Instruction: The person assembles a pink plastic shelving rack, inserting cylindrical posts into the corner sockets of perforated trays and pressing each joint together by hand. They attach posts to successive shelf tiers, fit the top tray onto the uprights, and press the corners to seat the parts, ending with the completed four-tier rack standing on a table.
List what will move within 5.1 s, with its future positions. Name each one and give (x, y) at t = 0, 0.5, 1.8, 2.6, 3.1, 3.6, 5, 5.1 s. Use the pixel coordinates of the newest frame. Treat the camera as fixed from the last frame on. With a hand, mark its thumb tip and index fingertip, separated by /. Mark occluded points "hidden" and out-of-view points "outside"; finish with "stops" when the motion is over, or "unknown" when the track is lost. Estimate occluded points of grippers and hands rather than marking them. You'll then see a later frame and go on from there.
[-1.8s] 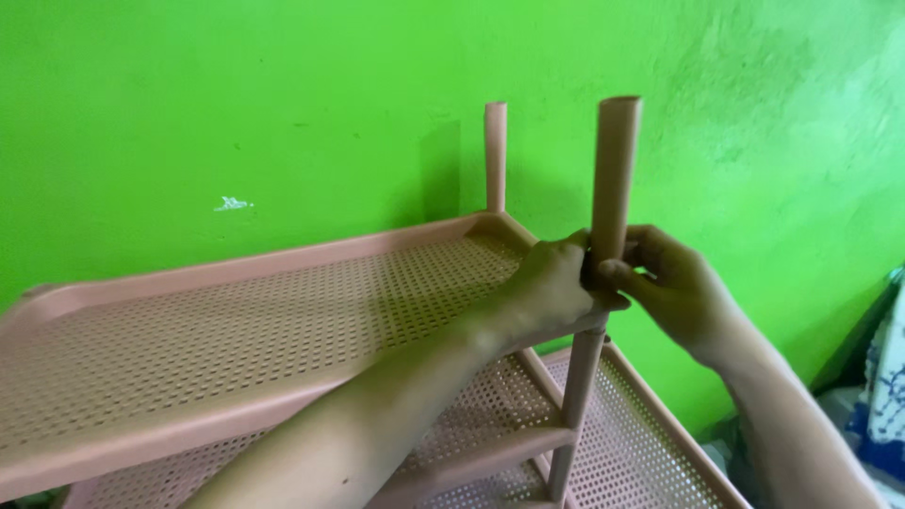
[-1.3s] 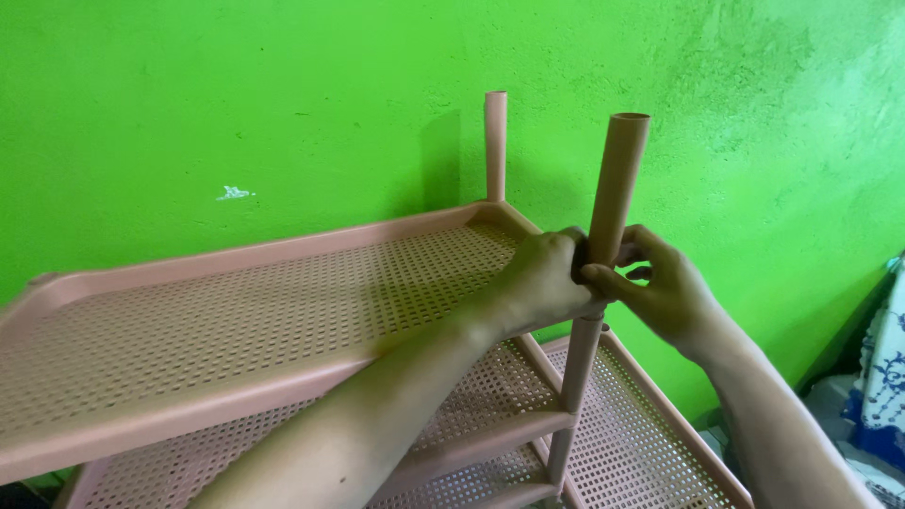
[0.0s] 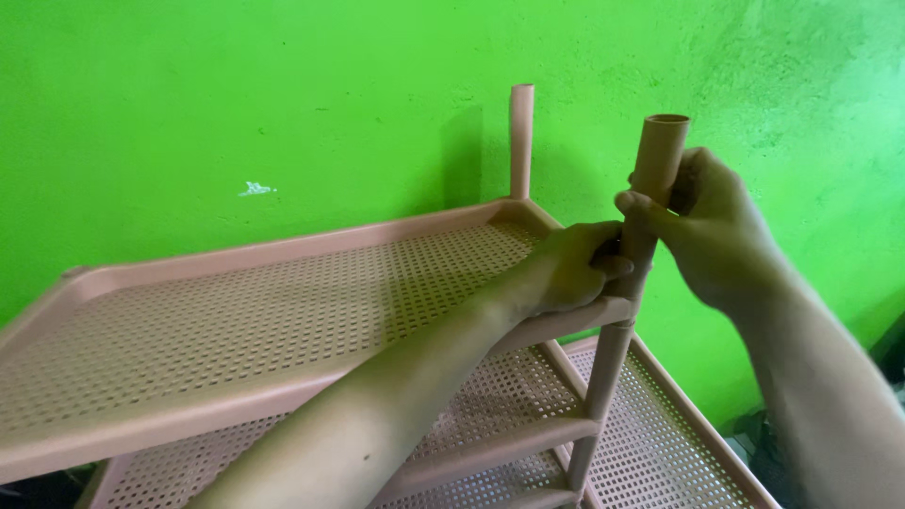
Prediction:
pink cylindrical plastic post: (646, 215) (625, 212) (624, 207) (622, 228) (617, 223) (625, 225) stops
left hand: (630, 266)/(639, 266) (617, 270)/(625, 251) (630, 297)/(645, 276) (619, 284)/(633, 264) (628, 284)/(626, 273) (616, 288)/(633, 281) (618, 287)/(625, 264) (617, 282)/(629, 267)
right hand: (626, 198)/(646, 179) (641, 156)/(613, 131) (609, 113)/(614, 142) (652, 128)/(645, 155) (596, 134)/(608, 154) (615, 163)/(635, 182) (613, 190)/(607, 174) (642, 160)/(616, 161)

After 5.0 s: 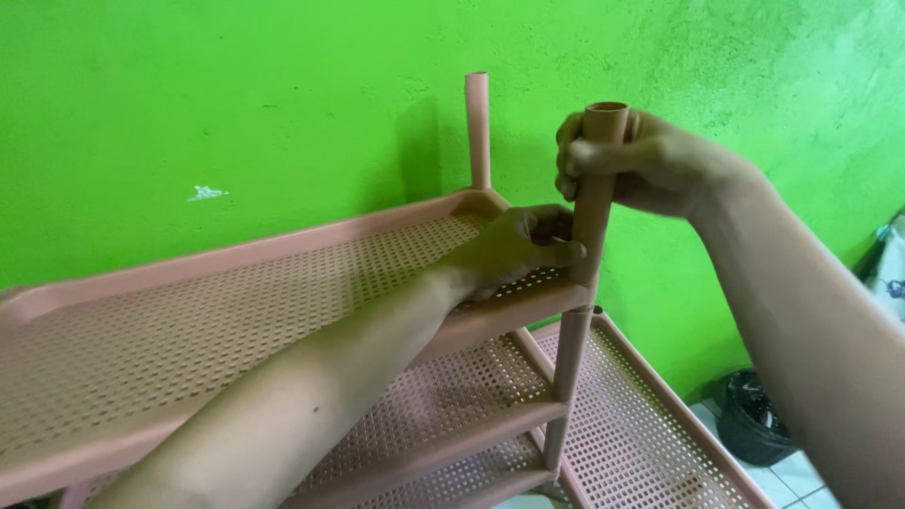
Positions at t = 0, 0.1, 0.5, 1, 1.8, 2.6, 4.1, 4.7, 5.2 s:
left hand: (587, 260)/(593, 238) (586, 256)/(597, 240) (596, 263)/(595, 245) (589, 251)/(599, 244) (591, 260)/(591, 237) (580, 250)/(602, 247) (590, 263)/(611, 246) (588, 261)/(597, 232) (604, 269)/(591, 250)
right hand: (577, 158)/(569, 144) (604, 123)/(578, 128) (568, 115)/(586, 143) (570, 120)/(580, 145) (557, 121)/(577, 146) (555, 100)/(581, 132) (576, 121)/(587, 155) (592, 136)/(565, 149) (564, 115)/(581, 142)

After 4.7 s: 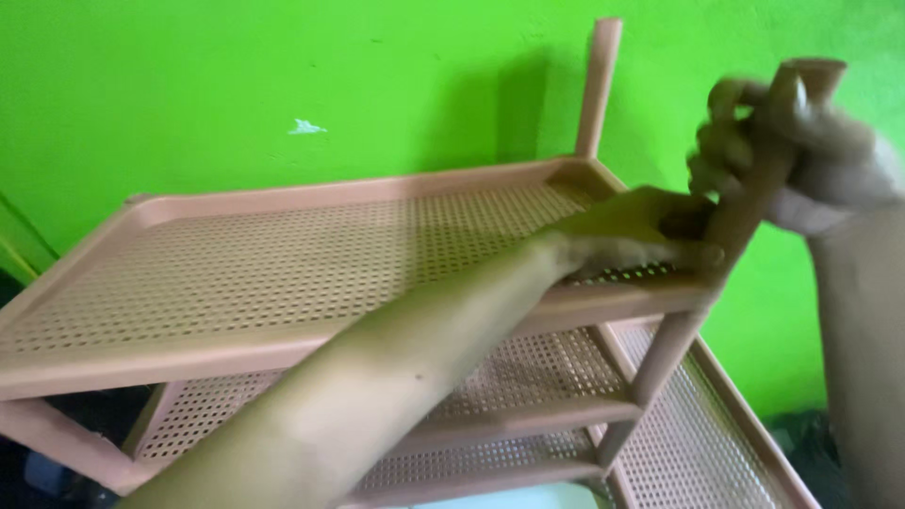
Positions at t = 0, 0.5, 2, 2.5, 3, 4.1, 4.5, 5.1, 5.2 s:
pink cylindrical plastic post: (755, 178) (761, 173) (767, 184) (761, 187) (777, 168) (761, 177) stops
left hand: (722, 264)/(734, 229) (743, 277)/(721, 249) (742, 271)/(724, 259) (723, 280)/(717, 254) (734, 266)/(722, 251) (730, 287)/(722, 244) (735, 285)/(709, 269) outside/(893, 508) outside
right hand: (787, 104)/(736, 120) (742, 74)/(758, 113) (716, 136)/(723, 164) (718, 134)/(720, 165) (723, 146)/(732, 175) (716, 127)/(729, 172) (824, 288)/(793, 278) outside outside

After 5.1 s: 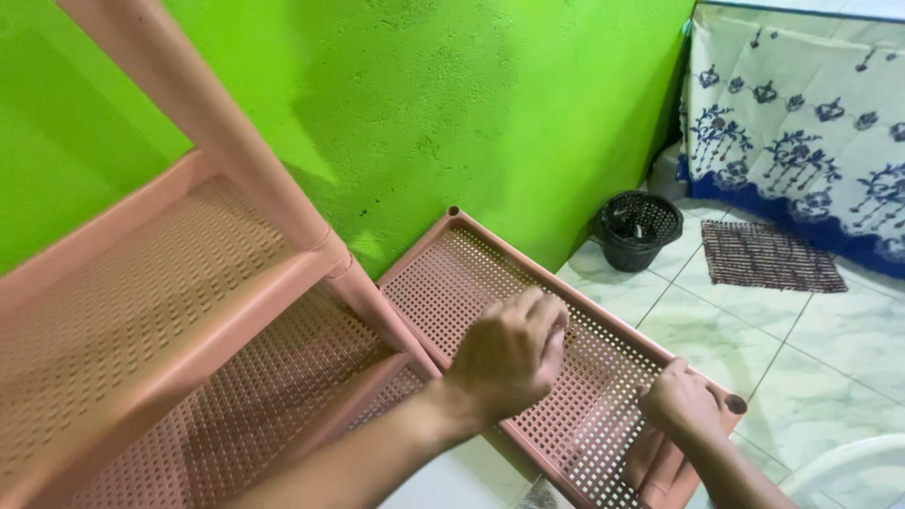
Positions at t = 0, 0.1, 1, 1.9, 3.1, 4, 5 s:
pink cylindrical plastic post: (653, 447) (652, 446) (540, 245) outside outside outside outside
left hand: (558, 332)/(555, 326) (556, 343)/(552, 337) (405, 285)/(394, 279) outside outside outside outside
right hand: (643, 388)/(682, 376) (640, 392)/(679, 378) (545, 200)/(580, 167) outside outside outside outside

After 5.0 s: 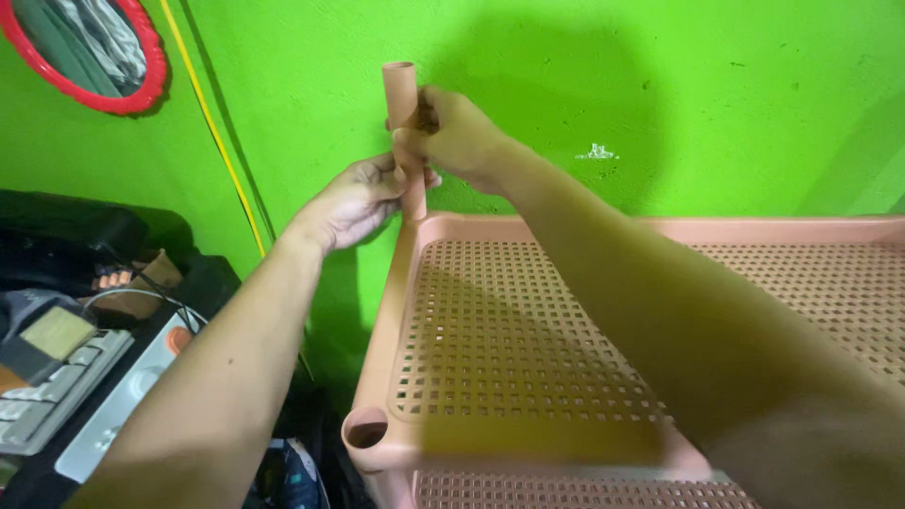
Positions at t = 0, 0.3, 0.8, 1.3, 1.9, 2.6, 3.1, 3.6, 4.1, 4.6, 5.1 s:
left hand: (414, 173)/(431, 157) (432, 172)/(423, 147) (443, 167)/(430, 160) (437, 162)/(437, 152) (434, 158)/(427, 155) (427, 157)/(432, 164) (442, 165)/(438, 170) (439, 152)/(434, 154) (438, 155)/(428, 128) (444, 167)/(438, 159) (442, 141)/(443, 142)
right hand: (400, 135)/(398, 117) (382, 140)/(419, 106) (391, 131)/(389, 101) (386, 118)/(403, 89) (392, 130)/(385, 115) (377, 142)/(406, 110) (388, 134)/(404, 112) (389, 139)/(394, 106) (375, 136)/(419, 100) (395, 134)/(404, 105) (382, 140)/(422, 111)

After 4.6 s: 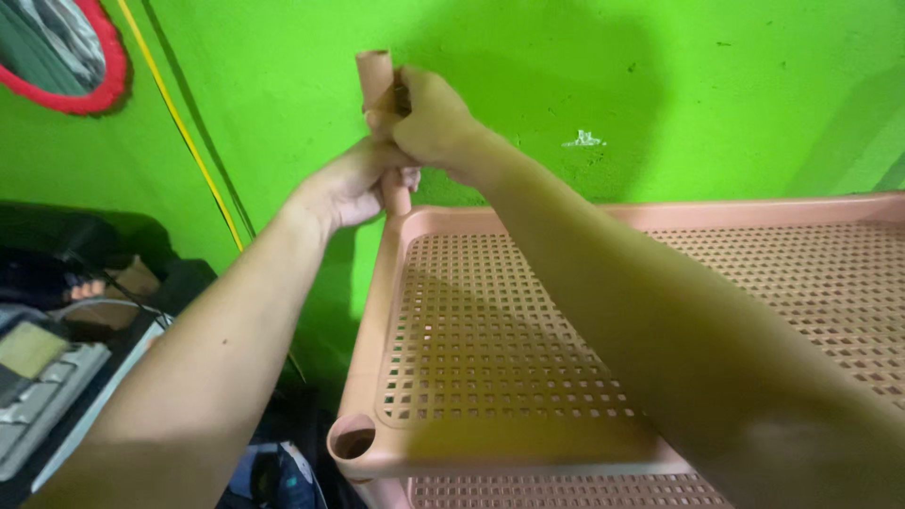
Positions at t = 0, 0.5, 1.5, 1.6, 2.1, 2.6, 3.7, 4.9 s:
left hand: (424, 156)/(418, 147) (421, 128)/(423, 129) (432, 150)/(417, 150) (427, 153)/(415, 151) (429, 130)/(432, 125) (428, 142)/(425, 122) (416, 133)/(425, 127) (431, 153)/(423, 151)
right hand: (370, 122)/(379, 91) (357, 129)/(399, 96) (370, 121)/(367, 103) (371, 121)/(379, 101) (358, 125)/(393, 98) (360, 129)/(399, 98) (364, 129)/(403, 102) (383, 118)/(378, 103)

